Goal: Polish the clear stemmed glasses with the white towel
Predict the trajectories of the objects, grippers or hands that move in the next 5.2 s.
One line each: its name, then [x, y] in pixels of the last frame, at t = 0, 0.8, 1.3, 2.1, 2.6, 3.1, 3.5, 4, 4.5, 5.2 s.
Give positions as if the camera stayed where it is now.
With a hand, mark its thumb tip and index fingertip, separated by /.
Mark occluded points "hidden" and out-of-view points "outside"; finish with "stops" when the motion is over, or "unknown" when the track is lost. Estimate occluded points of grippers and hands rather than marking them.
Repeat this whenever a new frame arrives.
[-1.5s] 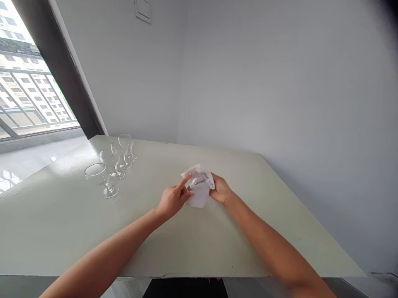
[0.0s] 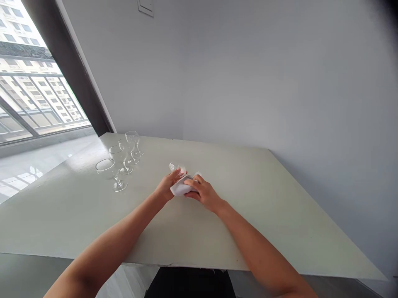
white towel: [183, 186] [199, 201] [199, 201] [199, 201] [193, 197] [205, 197] [212, 193] [222, 184] [209, 201] [213, 196]
clear stemmed glass: [180, 174] [181, 170] [251, 156] [263, 156] stops
clear stemmed glass: [111, 174] [111, 174] [111, 174] [111, 174] [111, 174] [111, 174] [118, 172] [200, 180] [204, 188] [207, 189]
left hand: [181, 169]/[186, 173] [187, 175]/[175, 160] [200, 196]/[201, 187] [196, 188]/[199, 185] [187, 179]/[190, 175] [118, 175]/[95, 173] [132, 173]/[124, 172] [203, 185]/[196, 167] [204, 194]/[200, 176] [203, 194]/[199, 196]
right hand: [187, 192]/[184, 185] [183, 176]/[183, 173] [245, 159]/[246, 158] [261, 160]/[264, 157] [191, 209]/[193, 200] [214, 181]/[213, 184] [222, 177]/[221, 179] [224, 179]/[215, 179] [217, 199]/[203, 190] [215, 198]/[209, 196]

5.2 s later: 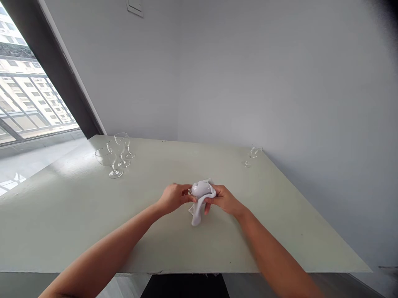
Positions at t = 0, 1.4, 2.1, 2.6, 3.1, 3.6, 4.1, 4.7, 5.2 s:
white towel: [201, 199] [199, 202] [200, 202] [213, 175] [201, 179] [184, 174] [190, 183] [187, 179] [178, 193]
clear stemmed glass: [198, 191] [199, 196] [199, 193] [189, 179] [193, 183] [181, 171] [186, 172] [178, 179] [173, 175]
left hand: [195, 196]/[191, 198] [193, 200]/[188, 202] [191, 195]/[186, 199] [183, 185]/[179, 190] [187, 187]/[185, 186] [177, 181]/[181, 176] [182, 177]/[184, 172] [182, 176]/[178, 171] [177, 172]/[180, 176]
right hand: [205, 200]/[200, 198] [201, 211]/[199, 209] [202, 206]/[204, 207] [210, 189]/[205, 178] [203, 168]/[202, 174] [184, 176]/[181, 177] [194, 174]/[188, 182] [190, 184]/[186, 184] [181, 197]/[179, 194]

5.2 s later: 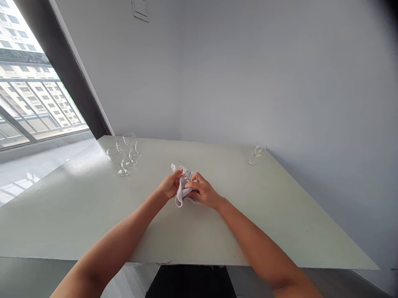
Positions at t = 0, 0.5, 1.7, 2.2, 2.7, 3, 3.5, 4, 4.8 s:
white towel: [184, 190] [186, 204] [189, 209] [189, 209] [177, 203] [180, 202] [206, 194] [192, 181] [200, 173]
clear stemmed glass: [180, 171] [172, 163] [244, 150] stops
clear stemmed glass: [118, 159] [118, 159] [118, 159] [118, 159] [118, 159] [117, 159] [161, 158] [185, 169] [192, 174]
left hand: [182, 169]/[186, 174] [172, 161]/[169, 161] [190, 179]/[184, 167] [185, 176]/[178, 165] [125, 159]/[100, 161] [130, 159]/[107, 159] [168, 163]/[152, 151] [185, 175]/[177, 159] [191, 177]/[185, 163]
right hand: [188, 192]/[185, 190] [186, 184]/[184, 187] [238, 156]/[240, 156] [233, 162]/[234, 161] [179, 218]/[172, 200] [181, 208]/[178, 208] [211, 172]/[211, 176] [199, 173]/[192, 167] [197, 182]/[198, 167]

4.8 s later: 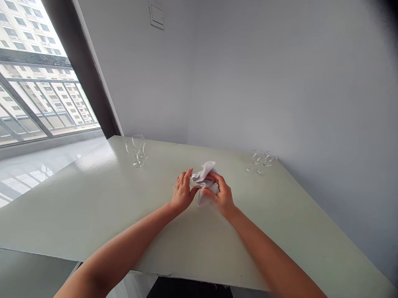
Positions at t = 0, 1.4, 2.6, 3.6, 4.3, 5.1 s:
white towel: [206, 180] [217, 195] [228, 198] [210, 206] [214, 201] [218, 209]
clear stemmed glass: [199, 181] [207, 192] [203, 184] [209, 193] [211, 192] [210, 200]
left hand: [197, 185]/[192, 170] [205, 204]/[203, 200] [202, 193]/[200, 181] [205, 200]/[205, 186] [206, 195]/[207, 187] [206, 198]/[204, 209]
right hand: [203, 190]/[206, 175] [214, 208]/[208, 189] [239, 183]/[224, 182] [218, 204]/[211, 197] [220, 193]/[217, 193] [224, 212]/[220, 205]

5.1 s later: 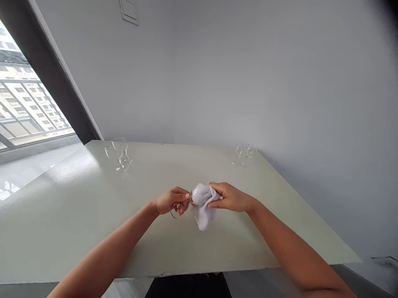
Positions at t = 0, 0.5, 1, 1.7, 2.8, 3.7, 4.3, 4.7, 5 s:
white towel: [205, 204] [201, 194] [198, 196] [221, 187] [180, 178] [188, 179] [185, 185] [195, 169] [175, 191]
clear stemmed glass: [195, 196] [196, 186] [196, 186] [195, 190] [180, 170] [173, 177] [172, 176] [164, 173] [168, 176]
left hand: [192, 195]/[192, 206] [189, 191]/[187, 193] [190, 191]/[191, 186] [190, 197]/[189, 199] [182, 185]/[176, 169] [179, 180]/[174, 170] [177, 178]/[176, 171] [166, 170]/[167, 171] [170, 171]/[179, 174]
right hand: [208, 206]/[205, 200] [202, 196]/[200, 191] [202, 191]/[197, 186] [227, 188]/[220, 188] [181, 178]/[176, 178] [180, 189]/[180, 182] [181, 190]/[181, 187] [189, 180]/[189, 177] [181, 195]/[176, 191]

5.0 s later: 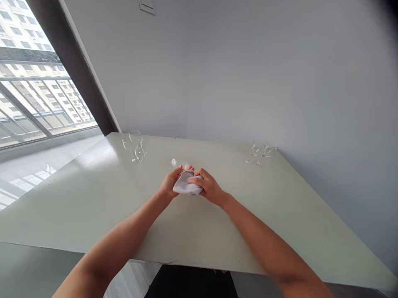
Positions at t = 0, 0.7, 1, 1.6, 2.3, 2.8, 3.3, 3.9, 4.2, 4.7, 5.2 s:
white towel: [187, 185] [190, 185] [188, 209] [188, 209] [188, 209] [188, 209] [187, 207] [202, 192] [218, 186] [200, 191] [208, 199]
clear stemmed glass: [181, 169] [175, 165] [176, 164] [236, 154] [241, 151] stops
clear stemmed glass: [131, 148] [131, 148] [131, 148] [131, 148] [131, 148] [131, 148] [129, 149] [174, 154] [191, 169] [195, 177] [202, 185]
left hand: [182, 165]/[190, 168] [185, 167]/[176, 156] [186, 169]/[175, 157] [200, 186]/[199, 177] [195, 184]/[198, 180] [175, 170]/[174, 166] [140, 151]/[130, 147] [178, 163]/[172, 156] [192, 176]/[184, 166] [195, 181]/[189, 168] [200, 190]/[200, 177]
right hand: [192, 189]/[187, 185] [198, 175]/[189, 180] [190, 187]/[193, 185] [229, 160]/[227, 164] [235, 156]/[238, 156] [197, 193]/[196, 189] [189, 205]/[190, 195] [211, 187]/[212, 186] [230, 173]/[226, 175] [202, 188]/[197, 174] [204, 190]/[203, 193]

